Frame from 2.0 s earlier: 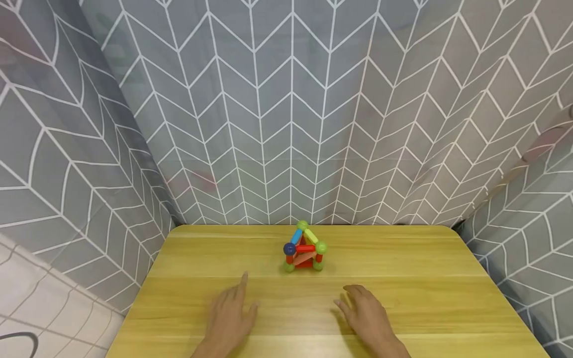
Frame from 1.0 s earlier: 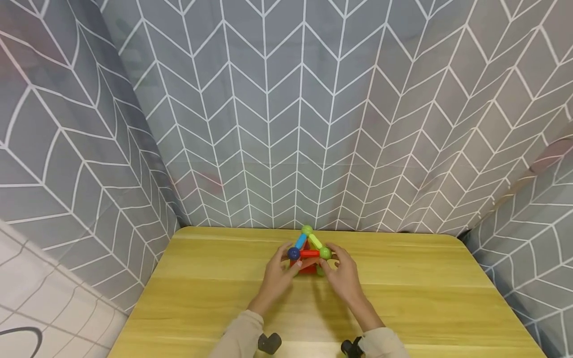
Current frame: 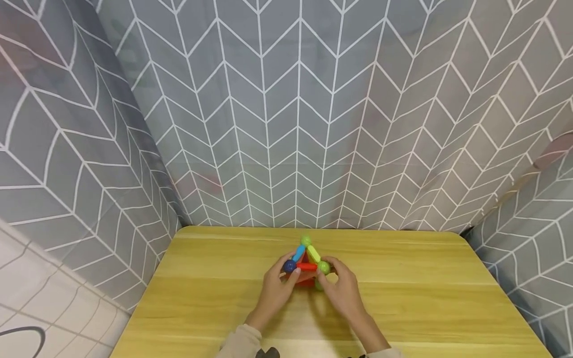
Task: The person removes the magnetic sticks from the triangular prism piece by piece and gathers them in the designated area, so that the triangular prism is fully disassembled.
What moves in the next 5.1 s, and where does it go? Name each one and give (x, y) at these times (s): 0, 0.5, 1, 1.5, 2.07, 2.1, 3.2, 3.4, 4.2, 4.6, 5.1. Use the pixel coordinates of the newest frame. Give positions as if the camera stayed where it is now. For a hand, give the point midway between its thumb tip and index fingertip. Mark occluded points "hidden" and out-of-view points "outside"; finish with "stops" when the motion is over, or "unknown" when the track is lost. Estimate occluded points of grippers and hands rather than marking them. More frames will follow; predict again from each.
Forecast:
magnetic stick-and-ball prism: (306, 266) (306, 273) (305, 274) (304, 275) (304, 273) (303, 273) (303, 274) (302, 274) (303, 276) (303, 277) (303, 284)
green magnetic ball: (323, 266) (323, 275) (322, 276) (322, 276) (321, 274) (321, 274) (322, 274) (323, 275) (329, 268) (333, 271) (331, 278)
lime green magnetic stick: (313, 254) (314, 260) (313, 261) (311, 261) (310, 260) (310, 260) (309, 261) (310, 262) (311, 263) (311, 266) (312, 272)
short red magnetic stick: (307, 266) (307, 274) (306, 275) (305, 275) (304, 274) (304, 274) (304, 274) (303, 275) (303, 276) (303, 278) (302, 283)
green magnetic ball: (305, 241) (306, 246) (305, 248) (303, 248) (302, 247) (302, 247) (302, 247) (301, 248) (303, 249) (303, 251) (305, 256)
left hand: (297, 261) (296, 269) (296, 271) (295, 271) (294, 270) (294, 270) (293, 271) (293, 271) (294, 274) (293, 275) (292, 279)
right hand: (316, 267) (316, 275) (317, 277) (315, 275) (315, 275) (315, 275) (316, 274) (316, 275) (325, 267) (328, 268) (325, 277)

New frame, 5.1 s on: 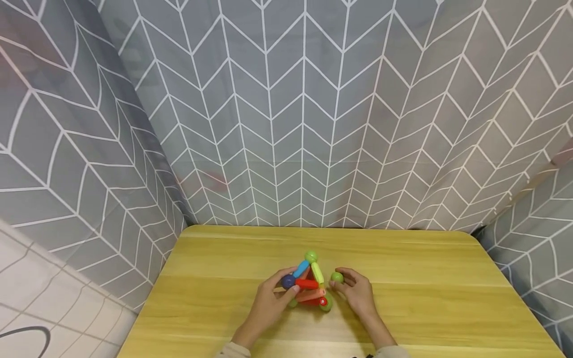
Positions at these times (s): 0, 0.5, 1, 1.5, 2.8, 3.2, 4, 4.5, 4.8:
green magnetic ball: (337, 278) (335, 279) (334, 281) (334, 286) (330, 294) stops
right hand: (331, 277) (329, 279) (328, 279) (328, 278) (324, 268) (314, 271) (316, 272) stops

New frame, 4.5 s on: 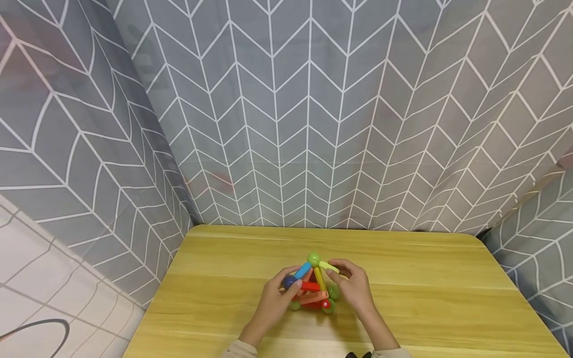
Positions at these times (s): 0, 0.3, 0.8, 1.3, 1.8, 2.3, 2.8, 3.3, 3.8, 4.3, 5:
lime green magnetic stick: (329, 266) (329, 268) (330, 268) (330, 268) (331, 269) (333, 273) (343, 276) (350, 287) (354, 295) (351, 298) (348, 301)
right hand: (325, 268) (321, 267) (319, 266) (318, 266) (319, 268) (322, 272) (331, 274) (338, 284) (344, 295) (341, 300) (339, 303)

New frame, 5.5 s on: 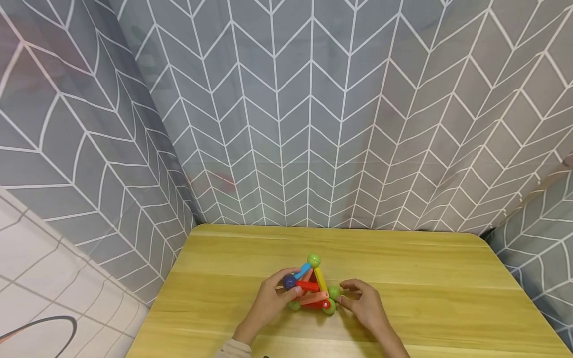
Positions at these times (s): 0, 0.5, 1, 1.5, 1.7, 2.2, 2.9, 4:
right hand: (337, 295) (325, 281) (301, 287) (296, 291) stops

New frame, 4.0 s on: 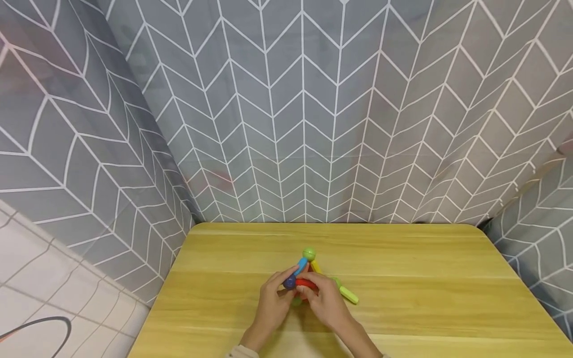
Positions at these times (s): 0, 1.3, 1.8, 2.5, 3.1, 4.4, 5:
magnetic stick-and-ball prism: (303, 273) (303, 276) (306, 283) (303, 282) (301, 284) (296, 297) (296, 297)
short red magnetic stick: (307, 283) (311, 285) (338, 272) (340, 298) (337, 301) (339, 293) (338, 292)
green magnetic ball: (309, 255) (309, 255) (307, 254) (304, 253) (302, 255) (307, 270) (307, 270)
left hand: (297, 279) (295, 278) (292, 278) (290, 278) (286, 278) (284, 283) (281, 283)
right hand: (293, 284) (298, 284) (327, 272) (334, 299) (330, 305) (335, 297) (332, 293)

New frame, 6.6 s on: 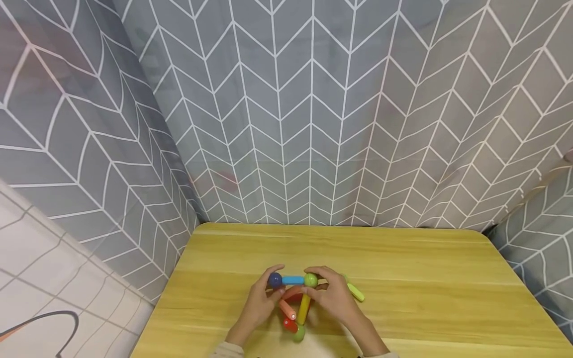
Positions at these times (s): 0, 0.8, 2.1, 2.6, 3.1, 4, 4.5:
green magnetic ball: (311, 280) (310, 280) (312, 278) (313, 276) (325, 266) (351, 263) (360, 274)
left hand: (283, 280) (283, 290) stops
right hand: (300, 282) (300, 282) (303, 281) (306, 278) (316, 267) (346, 262) (357, 272)

